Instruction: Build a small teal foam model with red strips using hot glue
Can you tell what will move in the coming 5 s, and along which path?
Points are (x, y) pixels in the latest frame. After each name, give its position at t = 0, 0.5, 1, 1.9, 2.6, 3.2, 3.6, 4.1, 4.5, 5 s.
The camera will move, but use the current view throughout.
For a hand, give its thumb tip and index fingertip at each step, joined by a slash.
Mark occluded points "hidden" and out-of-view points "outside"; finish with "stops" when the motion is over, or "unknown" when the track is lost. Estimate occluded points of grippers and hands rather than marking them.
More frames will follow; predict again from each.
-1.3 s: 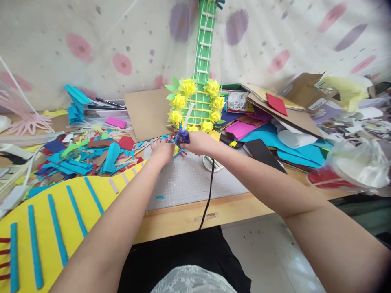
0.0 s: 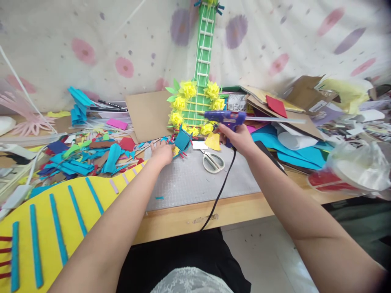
blue hot glue gun: (231, 120) (227, 142) (229, 144) stops
right hand: (217, 125)/(215, 132) (220, 146)/(224, 147) (227, 152)/(235, 153) (186, 159)/(191, 157) (187, 158)/(190, 158) stops

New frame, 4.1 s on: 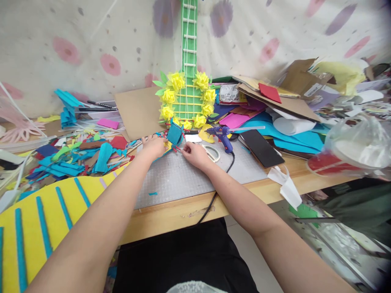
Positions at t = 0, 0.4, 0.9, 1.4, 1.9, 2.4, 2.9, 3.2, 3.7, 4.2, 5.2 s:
yellow foam guitar with teal head: (90, 197) (89, 197) (90, 196) (86, 194) (84, 192) (83, 191) (84, 190) (85, 191) (86, 196) stops
left hand: (167, 147)/(167, 142) (166, 147)/(166, 142) (166, 147)/(165, 138) (163, 145)/(160, 139) (159, 147)/(165, 137) (161, 147)/(166, 137) (161, 147)/(165, 137) (162, 145)/(166, 137) (163, 149)/(165, 139) (160, 151)/(164, 139) (161, 152)/(164, 140)

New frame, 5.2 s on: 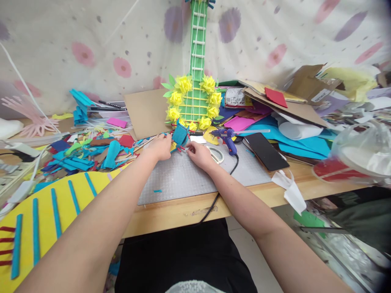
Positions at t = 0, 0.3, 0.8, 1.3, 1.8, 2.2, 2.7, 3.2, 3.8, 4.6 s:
left hand: (166, 151)/(170, 140) (168, 152)/(170, 140) (172, 154)/(172, 139) (170, 152)/(173, 140) (170, 154)/(172, 141) (169, 153)/(172, 142) (170, 151)/(173, 140) (173, 149)/(174, 136) (169, 150)/(171, 131) (168, 146)/(171, 120)
right hand: (188, 151)/(186, 148) (191, 148)/(189, 144) (194, 145)/(196, 136) (193, 148)/(193, 139) (191, 151)/(188, 146) stops

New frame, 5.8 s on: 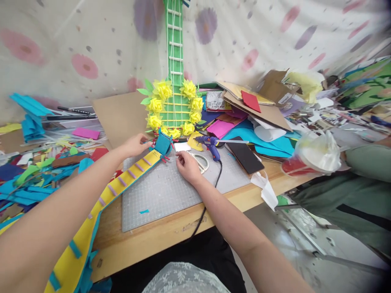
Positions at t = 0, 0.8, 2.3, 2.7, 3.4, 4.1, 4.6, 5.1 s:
blue hot glue gun: (211, 143) (210, 143) (216, 139) (214, 141) (228, 122) (176, 138) (167, 142) (168, 143)
yellow foam guitar with teal head: (92, 216) (96, 208) (90, 210) (80, 221) (80, 221) (71, 220) stops
left hand: (152, 143)/(149, 142) (156, 154)/(161, 144) (154, 147)/(151, 137) (191, 162)/(195, 153) (193, 159)/(196, 146) (156, 145)/(152, 146) (160, 148)/(159, 148) (161, 146)/(158, 149)
right hand: (178, 161)/(175, 156) (212, 157)/(214, 156) (211, 143)/(211, 144) (209, 147)/(210, 146) (219, 129)/(223, 127) (172, 148)/(177, 148) (164, 150)/(172, 147) (166, 152)/(174, 149)

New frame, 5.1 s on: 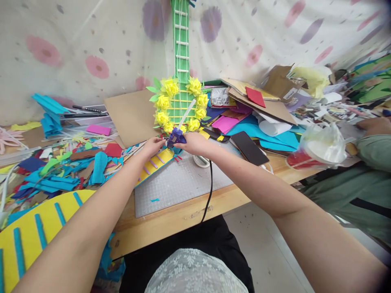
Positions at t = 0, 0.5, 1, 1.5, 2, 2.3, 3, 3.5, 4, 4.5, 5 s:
blue hot glue gun: (176, 137) (176, 136) (175, 137) (171, 137) (170, 138) (170, 139) (175, 141) (181, 137) (215, 135) (217, 138) (218, 139)
left hand: (168, 140)/(166, 144) (167, 139)/(165, 144) (167, 139)/(165, 143) (166, 138)/(164, 144) (166, 138)/(164, 143) (166, 139)/(163, 144) (166, 137)/(163, 143) (165, 136)/(163, 142) (159, 134)/(157, 138) (159, 137)/(157, 139) (164, 140)/(158, 138)
right hand: (174, 145)/(181, 142) (173, 145)/(181, 143) (173, 145)/(179, 142) (171, 145)/(178, 142) (171, 147)/(177, 142) (171, 147)/(177, 143) (176, 149)/(180, 144) (181, 145)/(184, 141) (210, 138)/(212, 139) (212, 141)/(216, 142) (217, 145)/(225, 144)

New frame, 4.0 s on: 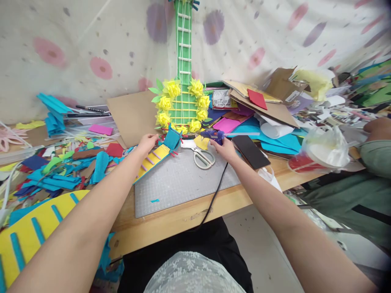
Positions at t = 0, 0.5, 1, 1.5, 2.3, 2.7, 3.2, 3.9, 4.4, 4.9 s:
left hand: (160, 134)/(159, 138) (160, 137)/(158, 140) (165, 141)/(159, 139) (166, 143)/(159, 138) (166, 146)/(159, 137) (167, 146)/(159, 137) (166, 147)/(158, 136) (166, 148)/(158, 137) (166, 142)/(159, 138) (146, 128)/(147, 122)
right hand: (211, 140)/(213, 141) (213, 143)/(217, 143) (218, 147)/(226, 146) (176, 156)/(174, 152) (176, 155)/(174, 155) (176, 155)/(174, 155) (176, 155)/(173, 155) (173, 155)/(170, 153) stops

